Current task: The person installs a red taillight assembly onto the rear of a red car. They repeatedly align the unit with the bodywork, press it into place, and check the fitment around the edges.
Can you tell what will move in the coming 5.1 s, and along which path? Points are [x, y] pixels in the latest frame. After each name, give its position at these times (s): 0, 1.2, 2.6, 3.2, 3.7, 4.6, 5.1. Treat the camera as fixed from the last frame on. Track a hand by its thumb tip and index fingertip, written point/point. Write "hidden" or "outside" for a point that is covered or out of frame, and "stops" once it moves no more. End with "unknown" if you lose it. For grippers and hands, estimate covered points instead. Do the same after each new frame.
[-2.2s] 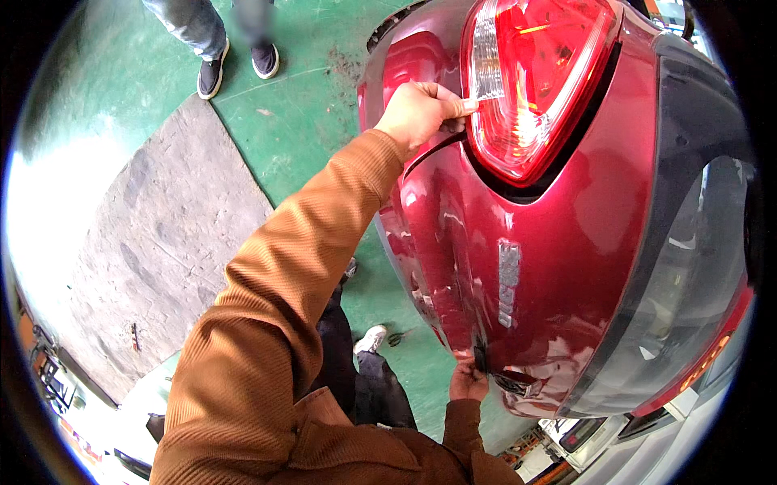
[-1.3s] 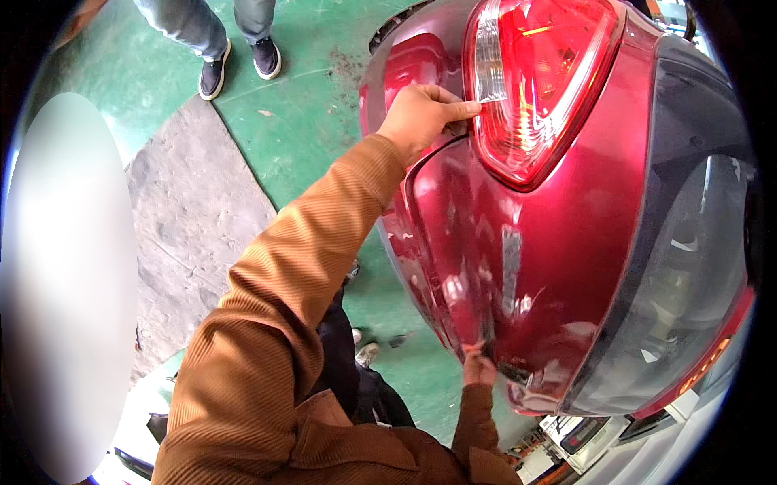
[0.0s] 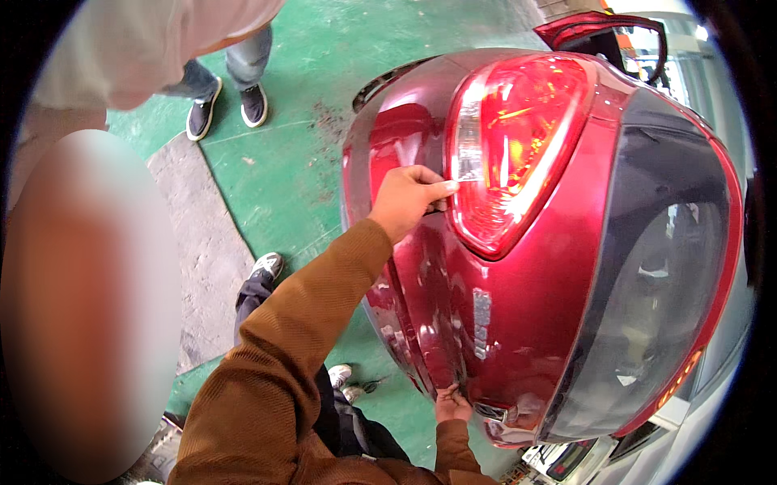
red car tailgate with rear window: [571, 297] [536, 280] [534, 276] [496, 302] [493, 279] [523, 293] [512, 287]
red taillight assembly: [512, 148] [497, 139] [488, 137] [482, 116] [469, 99] [482, 119] [478, 112]
left hand: [454, 185]/[447, 189] [439, 189]/[434, 192] [427, 185]/[422, 189] [413, 179]/[407, 183] [399, 188]/[411, 173] [428, 165]/[420, 170] [423, 163]/[415, 166]
right hand: [457, 392]/[461, 382] [446, 391]/[455, 382] [449, 387]/[452, 381] [426, 376]/[429, 375] [439, 374]/[444, 370] [448, 382]/[451, 379] [445, 382]/[448, 375]

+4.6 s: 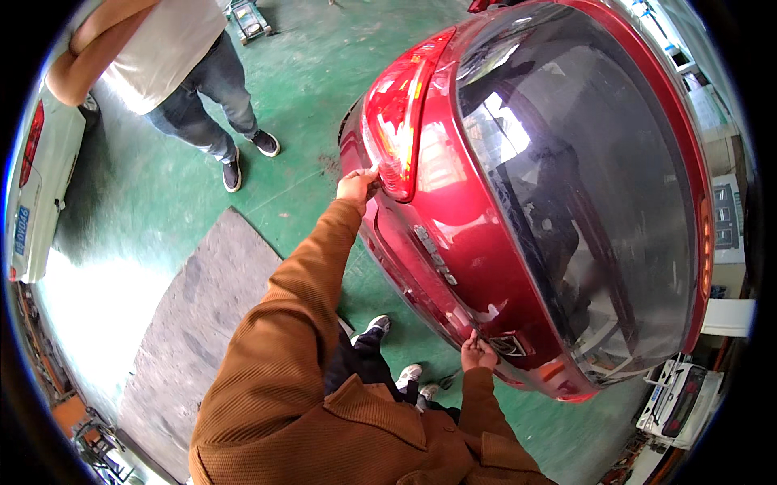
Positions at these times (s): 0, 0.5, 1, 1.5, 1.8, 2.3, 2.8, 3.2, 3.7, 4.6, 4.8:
red car tailgate with rear window: [522, 236] [511, 236] [523, 237] [531, 236] [531, 237] [527, 238] [518, 241] [530, 247] [563, 292] hidden hidden
red taillight assembly: [397, 119] [392, 116] [398, 117] [413, 119] [416, 120] [404, 128] [403, 125] [403, 121] [398, 109] stops
left hand: [374, 166]/[373, 171] [372, 167]/[369, 170] [375, 166]/[373, 171] [383, 169]/[380, 173] [385, 170]/[382, 172] [382, 171]/[379, 175] [380, 169]/[379, 174] [371, 168]/[377, 179] [280, 193]/[337, 202] unknown
right hand: [482, 339]/[484, 335] [480, 340]/[481, 333] [483, 341]/[483, 335] [486, 343]/[486, 342] [486, 344]/[487, 340] [479, 354]/[481, 354] [479, 400]/[482, 395] [488, 431]/[492, 421] [514, 484]/[517, 479] outside [439, 435]/[441, 430]

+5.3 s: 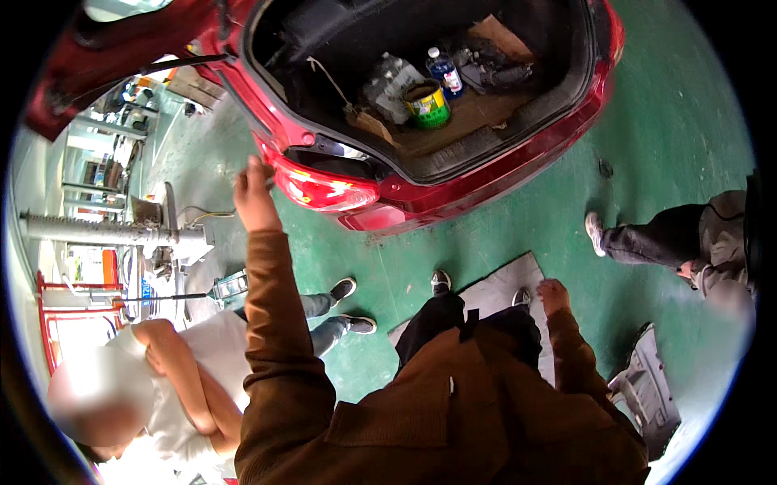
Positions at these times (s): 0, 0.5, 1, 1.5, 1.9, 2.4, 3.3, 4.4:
red taillight assembly: [322, 188] [333, 192] [339, 187] [329, 173] [330, 169] stops
left hand: [251, 160]/[263, 164] [333, 205]/[297, 190] [348, 207]/[303, 201] [337, 199]/[305, 206] [337, 198]/[308, 204] [333, 199]/[305, 204] stops
right hand: [539, 287]/[539, 285] [417, 194]/[427, 171] [391, 178]/[401, 140] [393, 160]/[397, 132] [393, 159]/[396, 131] [392, 160]/[400, 134] [396, 163]/[396, 150] [391, 164]/[397, 134]

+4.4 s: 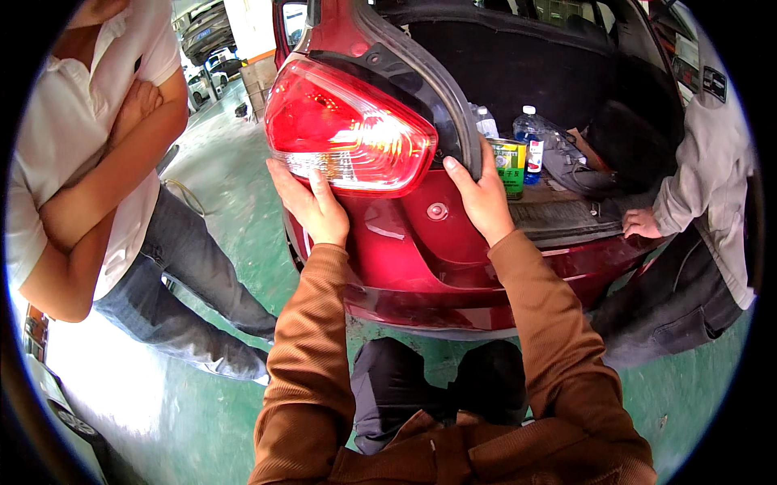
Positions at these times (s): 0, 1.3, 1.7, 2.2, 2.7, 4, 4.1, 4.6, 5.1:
left hand: [315, 171]/[274, 161] [349, 184]/[286, 166] [346, 184]/[284, 167] [349, 184]/[282, 167] [341, 183]/[284, 166] [336, 183]/[284, 168] [337, 183]/[285, 167] [339, 182]/[284, 169] [435, 186]/[357, 126]

